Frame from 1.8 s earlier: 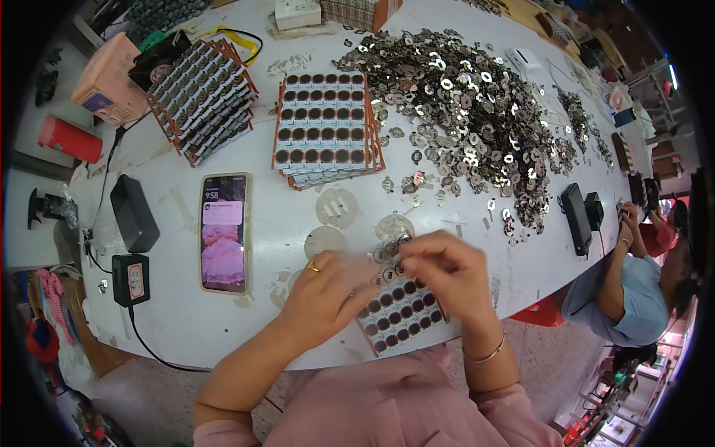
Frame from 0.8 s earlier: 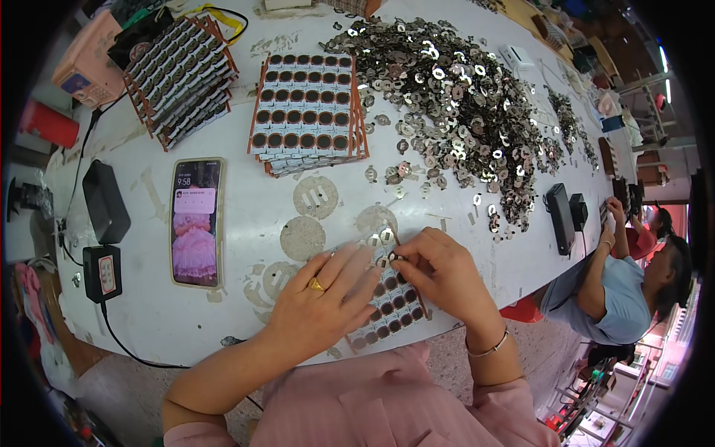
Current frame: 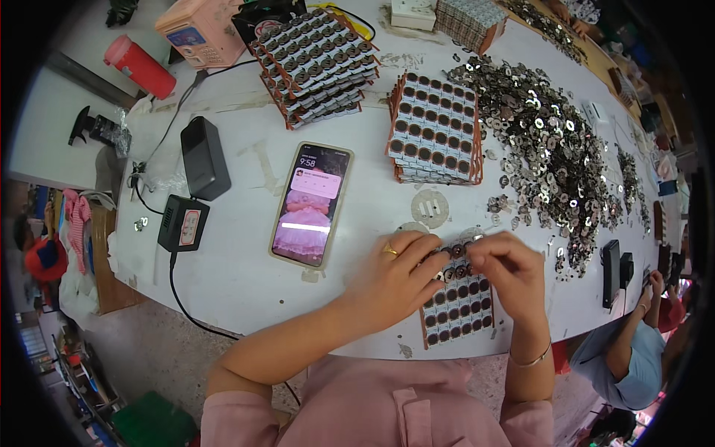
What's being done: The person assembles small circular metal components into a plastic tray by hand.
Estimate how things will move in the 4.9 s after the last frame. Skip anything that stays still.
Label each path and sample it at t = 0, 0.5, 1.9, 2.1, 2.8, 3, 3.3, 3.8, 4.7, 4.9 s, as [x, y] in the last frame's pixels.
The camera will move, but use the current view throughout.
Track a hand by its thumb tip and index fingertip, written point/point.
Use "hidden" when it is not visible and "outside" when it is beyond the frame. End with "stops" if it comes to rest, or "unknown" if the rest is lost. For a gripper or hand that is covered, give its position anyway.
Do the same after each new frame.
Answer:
small silver metal disc: hidden hidden [484, 211] [475, 235] [447, 285] [442, 283] [438, 299] [436, 298] hidden hidden
small silver metal disc: hidden hidden hidden hidden hidden hidden hidden hidden [483, 242] [472, 267]
left hand: [434, 287]/[444, 257] [413, 282]/[436, 257] [425, 305]/[441, 255] [430, 294]/[440, 250] [423, 294]/[437, 282] [426, 298]/[438, 265] [424, 309]/[437, 262] [421, 315]/[442, 259] [417, 313]/[442, 267] [419, 314]/[439, 294]
right hand: [473, 261]/[470, 245] [441, 303]/[440, 289] [489, 211]/[488, 190] [483, 225]/[478, 209] [442, 299]/[446, 260] [452, 302]/[450, 277] [451, 310]/[447, 298] [440, 302]/[443, 291] [491, 243]/[488, 230] [479, 272]/[474, 260]

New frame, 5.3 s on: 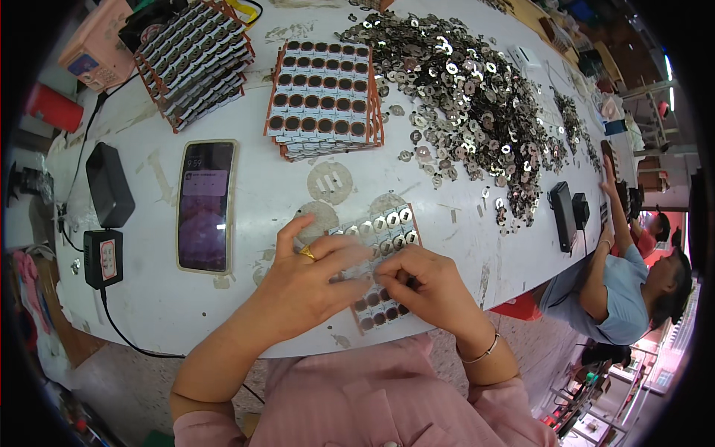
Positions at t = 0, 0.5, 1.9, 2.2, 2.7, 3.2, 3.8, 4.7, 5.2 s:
small silver metal disc: hidden hidden hidden hidden hidden hidden [409, 209] [389, 264] [384, 263]
left hand: [350, 297]/[359, 292] [353, 297]/[359, 291] [355, 289]/[368, 277] [354, 289]/[367, 276] [355, 289]/[360, 278] [351, 284]/[375, 272] [351, 289]/[372, 274] [352, 289]/[366, 277] [354, 287]/[362, 274]
right hand: [384, 280]/[383, 272] [388, 297]/[384, 279] [400, 270]/[395, 261] [411, 265]/[403, 259] [386, 276]/[387, 262] [418, 228]/[418, 212] [417, 206]/[407, 195] [391, 274]/[395, 259] [427, 202]/[429, 187]

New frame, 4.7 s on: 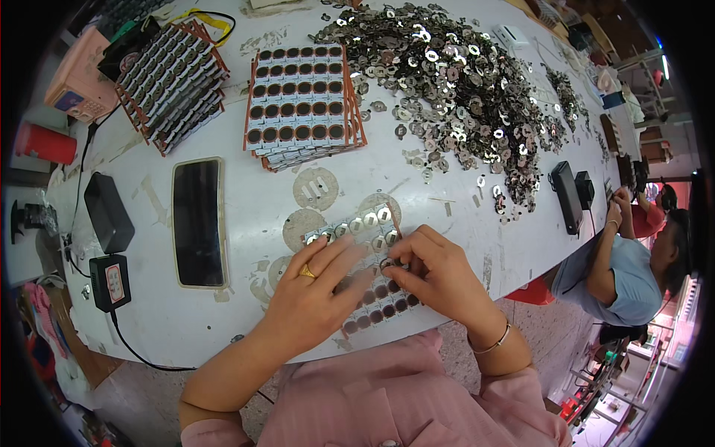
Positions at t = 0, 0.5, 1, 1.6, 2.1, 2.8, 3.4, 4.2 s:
small silver metal disc: hidden [425, 172] [384, 217] [380, 266] [395, 263] [391, 258] stops
small silver metal disc: hidden hidden hidden [428, 174] [428, 174] [425, 175] [397, 250] [380, 291]
left hand: [352, 292]/[364, 279] [353, 289]/[359, 276] [354, 285]/[354, 264] [357, 290]/[358, 273] [368, 305]/[372, 276] [361, 297]/[370, 273] [361, 292]/[368, 267] [333, 286]/[340, 253]
right hand: [390, 274]/[392, 258] [420, 197]/[421, 182] [388, 229]/[383, 205] [388, 271]/[381, 261] [401, 270]/[399, 258] [430, 204]/[425, 184] [407, 261]/[394, 240] [395, 296]/[386, 285]

